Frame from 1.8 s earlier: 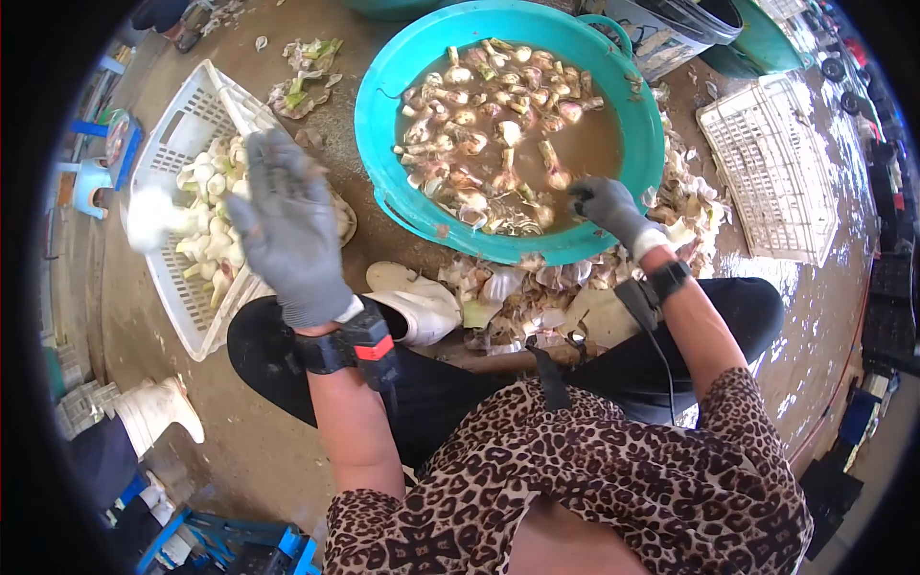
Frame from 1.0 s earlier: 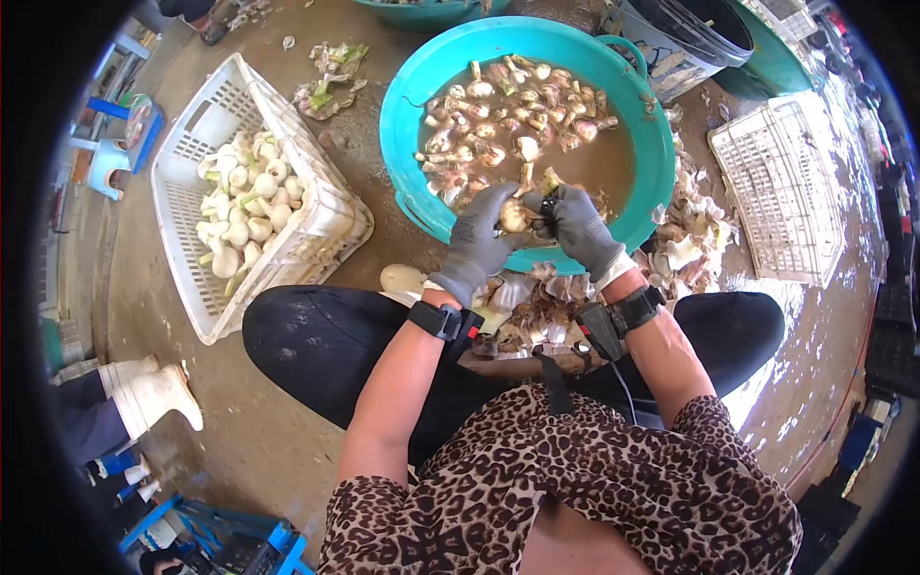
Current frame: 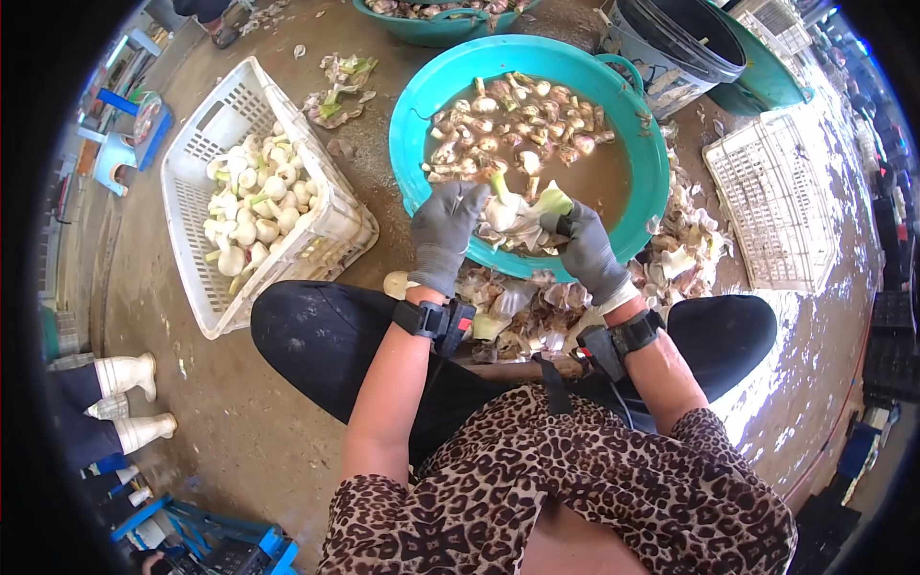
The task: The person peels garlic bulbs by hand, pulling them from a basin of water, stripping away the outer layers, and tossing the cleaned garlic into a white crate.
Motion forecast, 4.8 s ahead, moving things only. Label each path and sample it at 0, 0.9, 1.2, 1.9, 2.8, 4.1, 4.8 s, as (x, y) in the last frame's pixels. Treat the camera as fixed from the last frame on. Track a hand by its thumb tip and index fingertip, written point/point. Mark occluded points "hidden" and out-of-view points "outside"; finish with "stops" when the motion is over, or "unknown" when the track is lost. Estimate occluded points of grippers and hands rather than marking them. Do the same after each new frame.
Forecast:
garlic bulb with green stem: (502, 211) (247, 143) hidden hidden hidden hidden hidden
garlic bulb: (529, 198) (529, 198) (484, 205) hidden (484, 220) (426, 148) (502, 208)
small black-handled knife: (555, 224) hidden hidden hidden hidden hidden (532, 204)
left hand: (491, 191)/(482, 205) (275, 187)/(285, 162) (361, 171)/(379, 151) (517, 245)/(489, 198) (455, 185)/(496, 193) (391, 169)/(391, 148) (479, 208)/(482, 193)
right hand: (542, 221)/(535, 212) (577, 247)/(575, 236) (497, 218)/(489, 207) (519, 217)/(504, 206) (514, 219)/(512, 203) (569, 259)/(558, 250) (521, 198)/(525, 193)

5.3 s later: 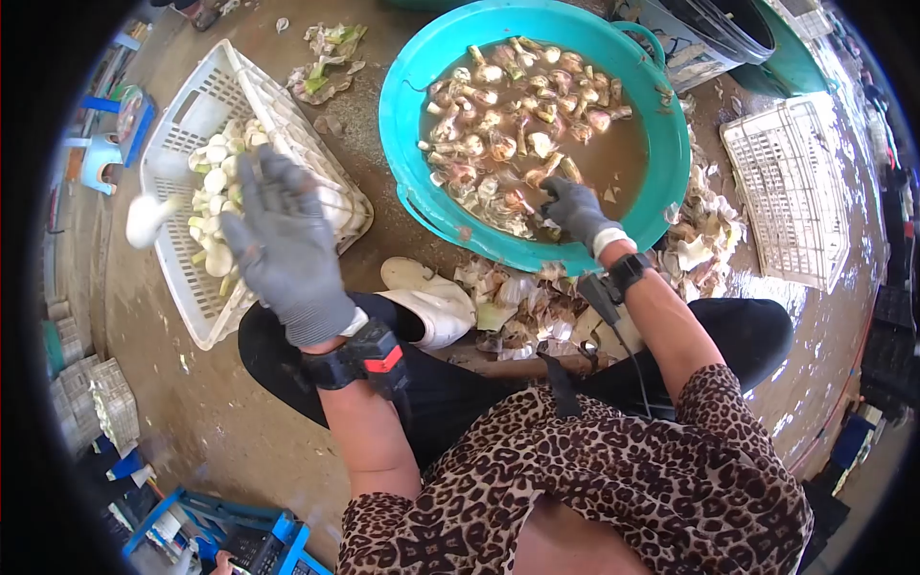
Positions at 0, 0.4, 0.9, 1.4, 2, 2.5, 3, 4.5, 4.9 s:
garlic bulb: (539, 174) (522, 219) (531, 225) (520, 217) (502, 216) (505, 211) (536, 236) hidden hidden
garlic bulb with green stem: hidden hidden hidden hidden hidden hidden hidden (525, 221) (505, 205)
small black-handled knife: (546, 205) (548, 210) (550, 215) (557, 222) (559, 243) hidden hidden (561, 220) hidden
left hand: (224, 220)/(255, 155) (512, 209)/(488, 159) (549, 248)/(526, 189) (536, 226)/(521, 188) (475, 190)/(504, 212) (480, 196)/(486, 192) (514, 224)/(515, 214) (545, 247)/(515, 187) (480, 188)/(511, 189)
right hand: (548, 207)/(546, 189) (535, 207)/(535, 208) (538, 200)/(540, 202) (546, 220)/(542, 215) (537, 245)/(530, 233) (581, 244)/(576, 228) (563, 232)/(554, 211) (552, 204)/(551, 215) (539, 219)/(533, 211)

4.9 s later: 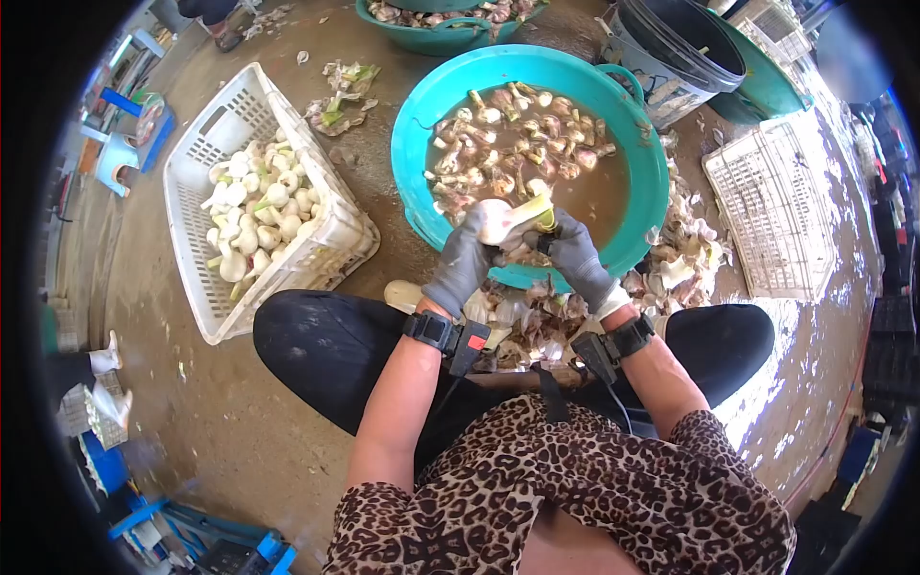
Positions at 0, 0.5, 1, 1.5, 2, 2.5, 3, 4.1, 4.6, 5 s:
garlic bulb with green stem: (499, 220) (498, 224) (461, 188) hidden hidden hidden hidden hidden hidden hidden
garlic bulb: hidden hidden hidden hidden (506, 221) (513, 227) (491, 213) (417, 161) hidden hidden
garlic bulb: hidden hidden hidden hidden hidden hidden hidden (551, 203) (550, 200) (524, 227)
small black-handled knife: hidden hidden hidden hidden (532, 210) (542, 229) hidden hidden hidden (545, 217)
left hand: (478, 204)/(504, 208) (507, 221)/(484, 209) (435, 200)/(443, 183) (390, 174)/(422, 159) (517, 244)/(497, 191) (528, 252)/(508, 198) (479, 202)/(493, 203) (381, 184)/(393, 161) (392, 178)/(415, 162) (513, 219)/(493, 187)
right hand: (527, 233)/(523, 226) (539, 242)/(536, 240) (637, 238)/(633, 238) (513, 224)/(503, 211) (525, 202)/(517, 202) (531, 219)/(528, 225) (520, 235)/(519, 223) (619, 261)/(610, 246) (549, 202)/(559, 196) (532, 210)/(537, 222)

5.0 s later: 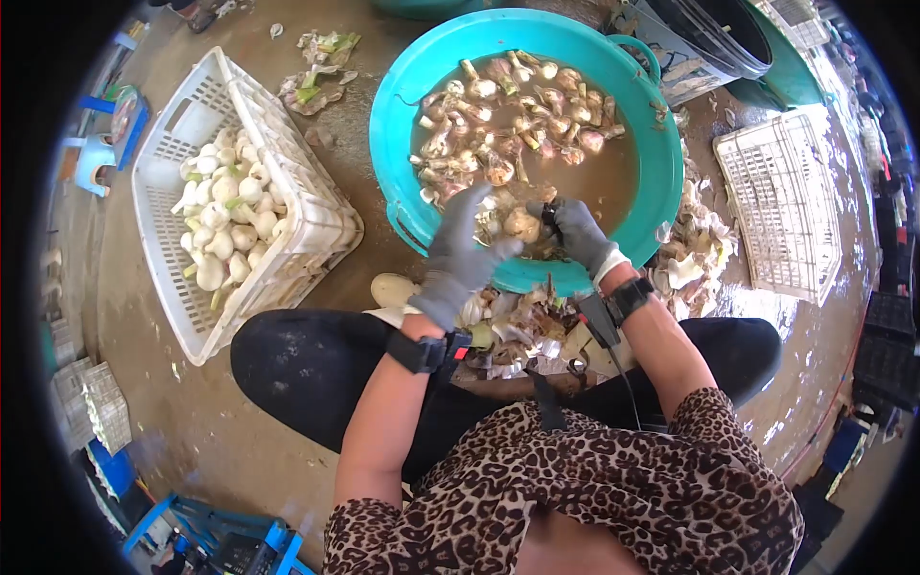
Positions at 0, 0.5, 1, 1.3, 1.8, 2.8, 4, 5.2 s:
garlic bulb: (523, 224) (512, 240) (490, 234) (490, 232) (498, 232) hidden hidden hidden
large garlic bulb: hidden hidden hidden hidden hidden hidden (586, 177) (509, 240)
small black-handled knife: (548, 216) (554, 245) (526, 253) (534, 254) (547, 254) hidden hidden (550, 241)
left hand: (512, 230)/(488, 188) (526, 264)/(511, 216) (454, 215)/(506, 221) (491, 231)/(485, 217) (476, 216)/(475, 213) (268, 209)/(298, 176) (406, 200)/(431, 183) (529, 269)/(500, 202)
right hand: (533, 207)/(538, 221) (541, 243)/(537, 246) (514, 248)/(514, 225) (518, 241)/(515, 225) (532, 241)/(532, 229) (553, 227)/(546, 218) (603, 194)/(587, 168) (541, 231)/(540, 233)

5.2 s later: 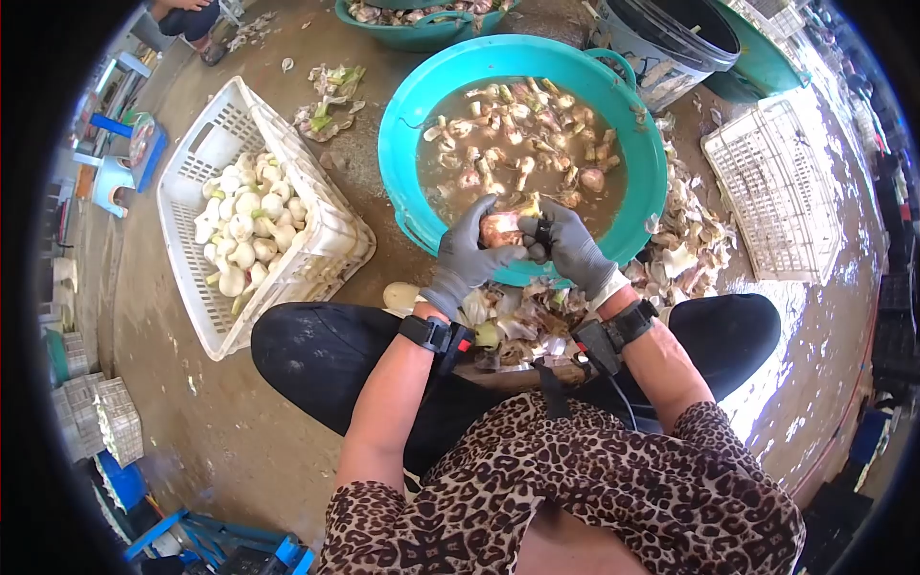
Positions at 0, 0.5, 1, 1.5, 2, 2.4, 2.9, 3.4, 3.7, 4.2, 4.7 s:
large garlic bulb: (502, 229) (498, 229) (490, 211) (485, 217) (507, 214) (488, 197) (516, 229) (495, 207) (498, 208) (313, 144) hidden
small black-handled knife: (538, 227) hidden hidden hidden hidden (559, 226) (545, 212) (563, 210) (541, 212) hidden hidden
left hand: (521, 252)/(492, 198) (505, 224)/(505, 214) (478, 211)/(489, 209) (486, 212)/(458, 203) (475, 215)/(477, 196) (469, 210)/(464, 188) (503, 236)/(502, 214) (466, 209)/(474, 199) (470, 216)/(481, 205) (327, 188)/(364, 151) (407, 181)/(430, 170)
right hand: (529, 218)/(529, 221) (526, 220)/(522, 228) (522, 232)/(514, 217) (516, 245)/(510, 231) (620, 219)/(615, 210) (555, 233)/(552, 215) (555, 218)/(557, 214) (562, 218)/(549, 210) (544, 210)/(537, 210) (574, 256)/(561, 240) (512, 234)/(522, 223)

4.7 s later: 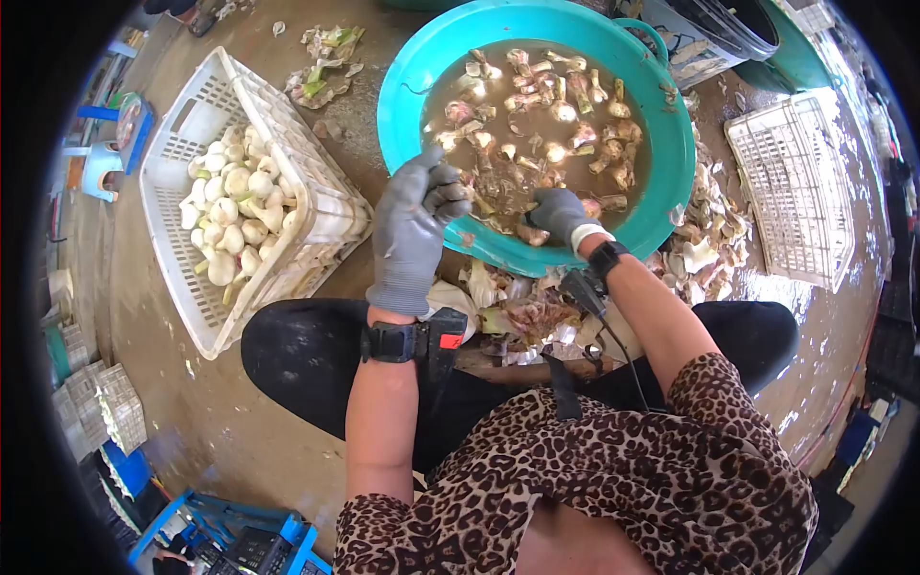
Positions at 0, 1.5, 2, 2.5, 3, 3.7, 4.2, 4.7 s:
garlic bulb: (533, 231) (515, 214) (520, 218) (533, 230) (529, 232) (519, 227) (496, 214) (502, 226)
small black-handled knife: hidden (548, 220) (550, 213) (557, 222) (549, 216) hidden hidden (532, 251)
left hand: (410, 169)/(438, 152) (539, 239)/(507, 185) (542, 246)/(511, 192) (556, 261)/(532, 201) (553, 262)/(531, 203) (511, 222)/(503, 208) (499, 209)/(506, 203) (500, 202)/(482, 201)
right hand: (526, 216)/(536, 204) (540, 198)/(540, 201) (540, 203)/(543, 207) (545, 207)/(550, 220) (542, 204)/(549, 221) (536, 230)/(532, 232) (521, 233)/(526, 209) (530, 241)/(526, 229)

